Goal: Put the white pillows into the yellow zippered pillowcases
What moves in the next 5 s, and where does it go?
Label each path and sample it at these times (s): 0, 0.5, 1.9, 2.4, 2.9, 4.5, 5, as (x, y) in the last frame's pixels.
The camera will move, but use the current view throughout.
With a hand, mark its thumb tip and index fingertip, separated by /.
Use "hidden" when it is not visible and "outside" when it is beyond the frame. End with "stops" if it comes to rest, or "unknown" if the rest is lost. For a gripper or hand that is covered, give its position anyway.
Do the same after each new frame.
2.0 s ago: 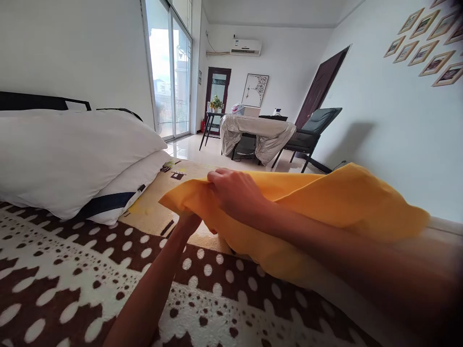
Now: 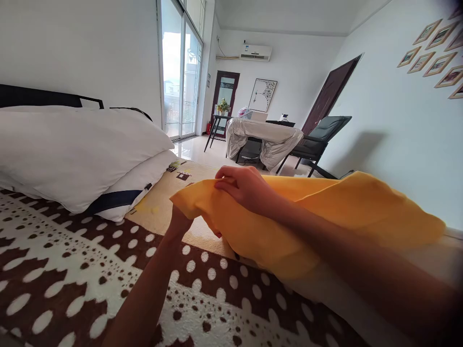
yellow pillowcase with rabbit and carrots: (304, 217) (308, 218) (310, 232) (280, 212) (238, 214) (191, 164) (218, 118)
white pillow with navy band: (369, 304) (369, 304) (369, 304) outside outside (369, 272) outside
right hand: (217, 184)/(215, 186) (210, 203)/(212, 209) (256, 193)/(267, 196) (427, 191)/(455, 207) unknown

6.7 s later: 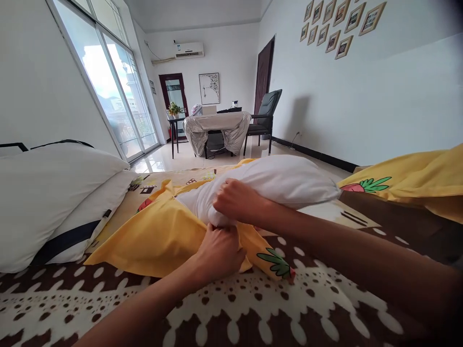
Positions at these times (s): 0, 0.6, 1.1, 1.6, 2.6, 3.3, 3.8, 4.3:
yellow pillowcase with rabbit and carrots: (170, 234) (191, 233) (172, 224) (174, 220) (161, 232) (182, 197) (193, 177) (184, 177)
white pillow with navy band: (264, 186) (259, 172) (263, 198) (270, 196) hidden (183, 166) (203, 221) (201, 228)
left hand: (239, 244)/(233, 240) (217, 204)/(220, 206) (226, 224)/(221, 224) (227, 197)/(225, 201) (231, 214)/(221, 217) unknown
right hand: (220, 203)/(224, 208) (214, 191)/(217, 193) (252, 212)/(243, 220) (241, 213)/(238, 215) unknown

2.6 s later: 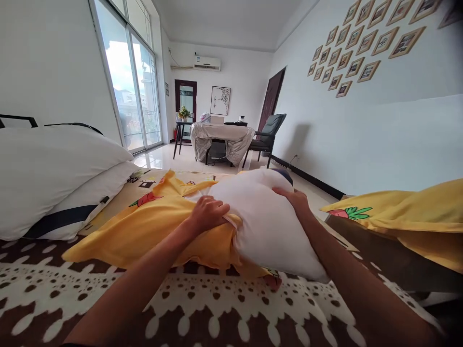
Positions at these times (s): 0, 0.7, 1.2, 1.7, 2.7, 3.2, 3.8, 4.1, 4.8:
yellow pillowcase with rabbit and carrots: (159, 224) (183, 195) (197, 178) (188, 176) (191, 204) (194, 216) (197, 180) (204, 230) (207, 208)
white pillow with navy band: hidden (199, 164) (201, 219) (198, 226) (215, 245) (212, 271) (200, 219) (220, 303) (227, 241)

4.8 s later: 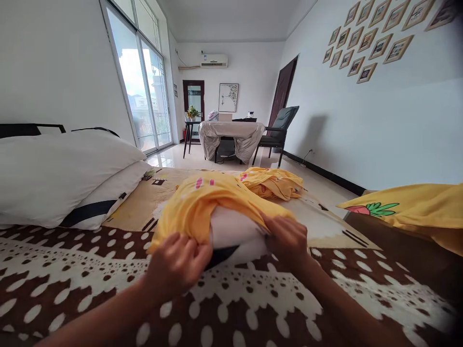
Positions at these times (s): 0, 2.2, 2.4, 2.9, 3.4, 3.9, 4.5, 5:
yellow pillowcase with rabbit and carrots: (213, 200) (201, 159) (200, 162) (202, 170) (199, 169) stops
white pillow with navy band: (235, 234) (209, 240) (209, 240) (209, 240) (209, 240) (206, 231) (205, 188) (205, 200)
left hand: (202, 248)/(197, 262) (140, 170)/(125, 172) (148, 152)/(134, 155) (169, 165)/(165, 169) (193, 176)/(193, 171) (154, 240)/(159, 230) (157, 189)/(156, 184) (198, 178)/(197, 181)
right hand: (272, 224)/(257, 219) (269, 166)/(268, 172) (259, 156)/(260, 159) (230, 168)/(230, 169) (214, 177)/(213, 172) (247, 216)/(242, 203) (249, 183)/(248, 183) (223, 173)/(225, 181)

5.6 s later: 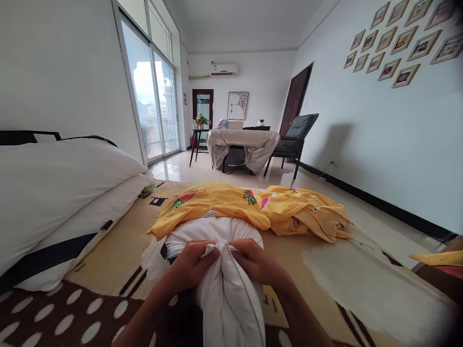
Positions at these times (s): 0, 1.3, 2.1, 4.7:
left hand: (220, 249)/(207, 265) (220, 248)/(203, 267) (221, 256)/(202, 278) (190, 234)/(185, 245)
right hand: (225, 253)/(239, 264) (224, 252)/(224, 261) outside (213, 234)/(213, 235)

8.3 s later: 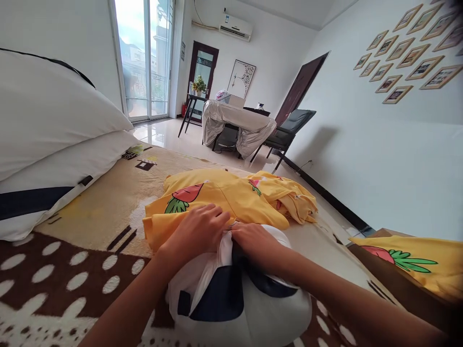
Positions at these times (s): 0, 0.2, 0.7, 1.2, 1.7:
white pillow with navy band: (242, 287) (238, 284) (235, 283) (243, 287) (267, 294)
left hand: (220, 223)/(219, 227) (215, 229)/(216, 226) (219, 218)/(214, 227) (222, 231)/(221, 237) (224, 231)/(226, 234)
right hand: (236, 243)/(235, 249) (233, 232)/(236, 242) (230, 230)/(230, 233) (233, 230)/(236, 237) (324, 305)/(315, 242)

